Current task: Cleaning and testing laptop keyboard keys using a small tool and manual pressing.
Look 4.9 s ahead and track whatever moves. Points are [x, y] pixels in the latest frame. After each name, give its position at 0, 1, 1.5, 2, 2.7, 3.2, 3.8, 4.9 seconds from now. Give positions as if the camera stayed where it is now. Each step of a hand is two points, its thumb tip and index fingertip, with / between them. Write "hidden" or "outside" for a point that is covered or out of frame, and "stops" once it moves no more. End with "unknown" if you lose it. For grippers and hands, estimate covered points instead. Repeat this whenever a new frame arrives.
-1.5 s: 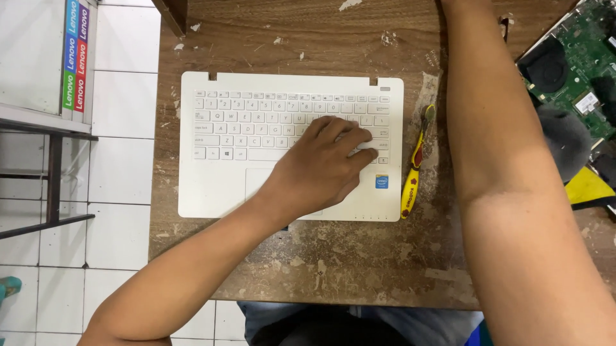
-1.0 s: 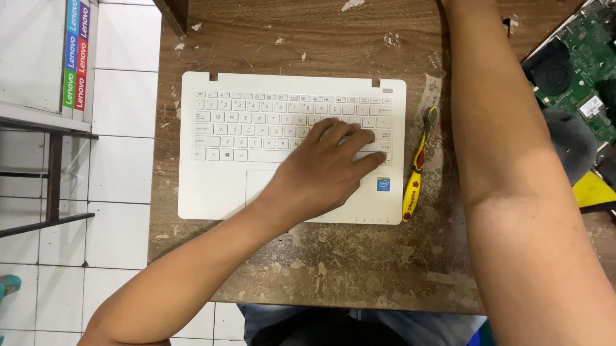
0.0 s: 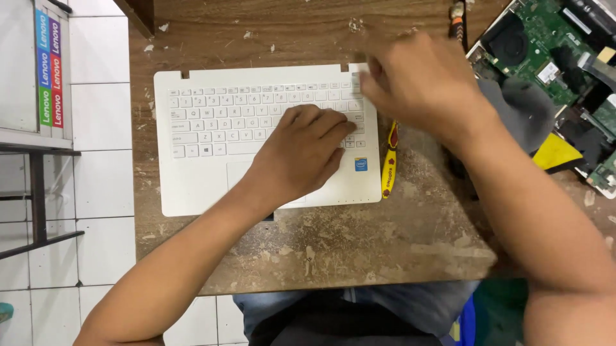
left hand: [342, 149]/[352, 126] [346, 148]/[347, 140] [344, 144]/[344, 135] [345, 146]/[345, 133] [343, 138]/[351, 135] [342, 137]/[339, 138] [338, 133]/[331, 135] [336, 133]/[340, 135]
right hand: [369, 74]/[346, 39] [379, 115]/[373, 105] unknown

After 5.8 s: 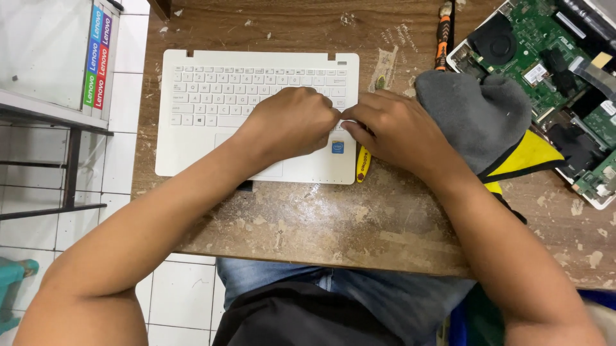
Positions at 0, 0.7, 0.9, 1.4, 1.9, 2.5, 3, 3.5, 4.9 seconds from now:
left hand: [315, 124]/[313, 126] [324, 126]/[324, 121] [324, 124]/[325, 124] [332, 121]/[331, 121] [332, 123]/[331, 119] [335, 122]/[330, 122] [325, 125]/[337, 102] [313, 128]/[327, 109] [308, 128]/[318, 112]
right hand: [349, 124]/[348, 119] [349, 125]/[348, 119] [349, 124]/[348, 119] [350, 123]/[344, 116] [347, 121]/[344, 114] [347, 120]/[345, 115] [347, 121]/[347, 118] [344, 123]/[334, 121] [334, 123]/[330, 120]

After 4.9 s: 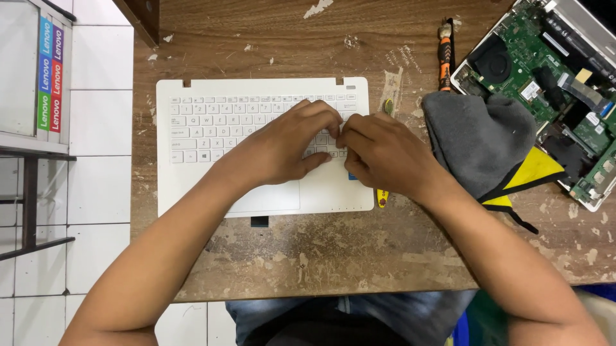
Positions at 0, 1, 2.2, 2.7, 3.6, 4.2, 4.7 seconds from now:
right hand: [348, 149]/[343, 146] [330, 144]/[341, 143] [345, 146]/[344, 141] [341, 145]/[345, 140] [344, 148]/[343, 144] [349, 154]/[349, 155] [354, 155]/[346, 151]

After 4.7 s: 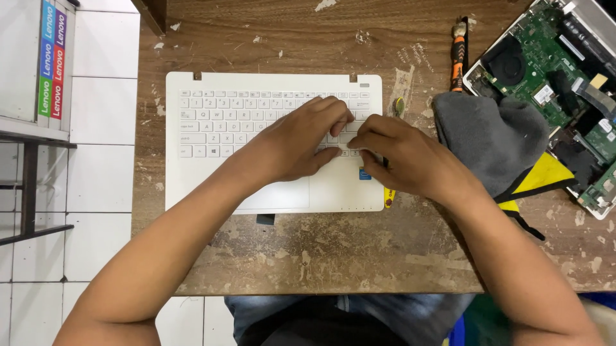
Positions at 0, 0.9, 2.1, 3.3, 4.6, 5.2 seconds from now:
right hand: [361, 153]/[353, 149] [347, 148]/[353, 145] [346, 149]/[357, 141] [360, 143]/[354, 143] [353, 153]/[344, 145] [364, 133]/[352, 126]

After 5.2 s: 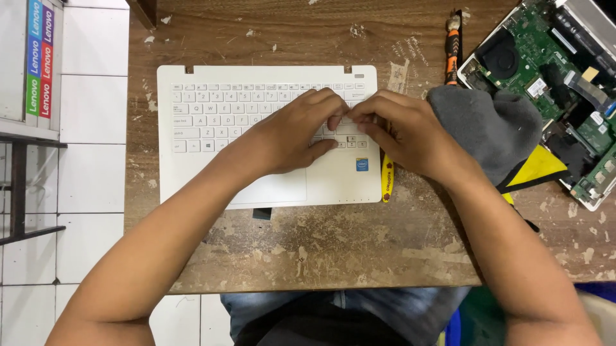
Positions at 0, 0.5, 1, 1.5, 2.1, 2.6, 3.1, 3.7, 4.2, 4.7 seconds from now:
yellow toothbrush: [388, 168] [403, 153] stops
left hand: [329, 142]/[336, 130] [346, 144]/[347, 141] [345, 140]/[345, 139] [345, 142]/[344, 143] [334, 145]/[344, 136] [332, 148]/[343, 143] [337, 148]/[345, 143] [335, 143]/[342, 145] [339, 151]/[341, 144] [321, 168]/[303, 57]
right hand: [359, 127]/[348, 119] [369, 140]/[366, 138] [369, 143]/[364, 141] [360, 148]/[358, 142] [361, 153]/[357, 149] [372, 136]/[365, 133] [372, 135]/[365, 132] [369, 135]/[365, 129] [376, 120]/[377, 81] [379, 137]/[381, 91]

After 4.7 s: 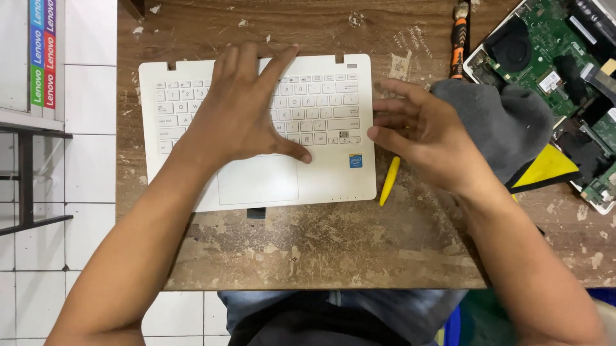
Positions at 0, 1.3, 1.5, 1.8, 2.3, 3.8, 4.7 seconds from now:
left hand: [313, 165]/[294, 47] [334, 134]/[327, 128] [339, 137]/[329, 128] [343, 128]/[332, 100] [342, 131]/[331, 99] [332, 140]/[332, 77] [343, 147]/[328, 119]
right hand: [373, 134]/[376, 84] [349, 138]/[359, 94] [349, 138]/[358, 93] [347, 140]/[359, 95] [344, 141]/[362, 102] [344, 137]/[357, 95] [347, 138]/[364, 97]

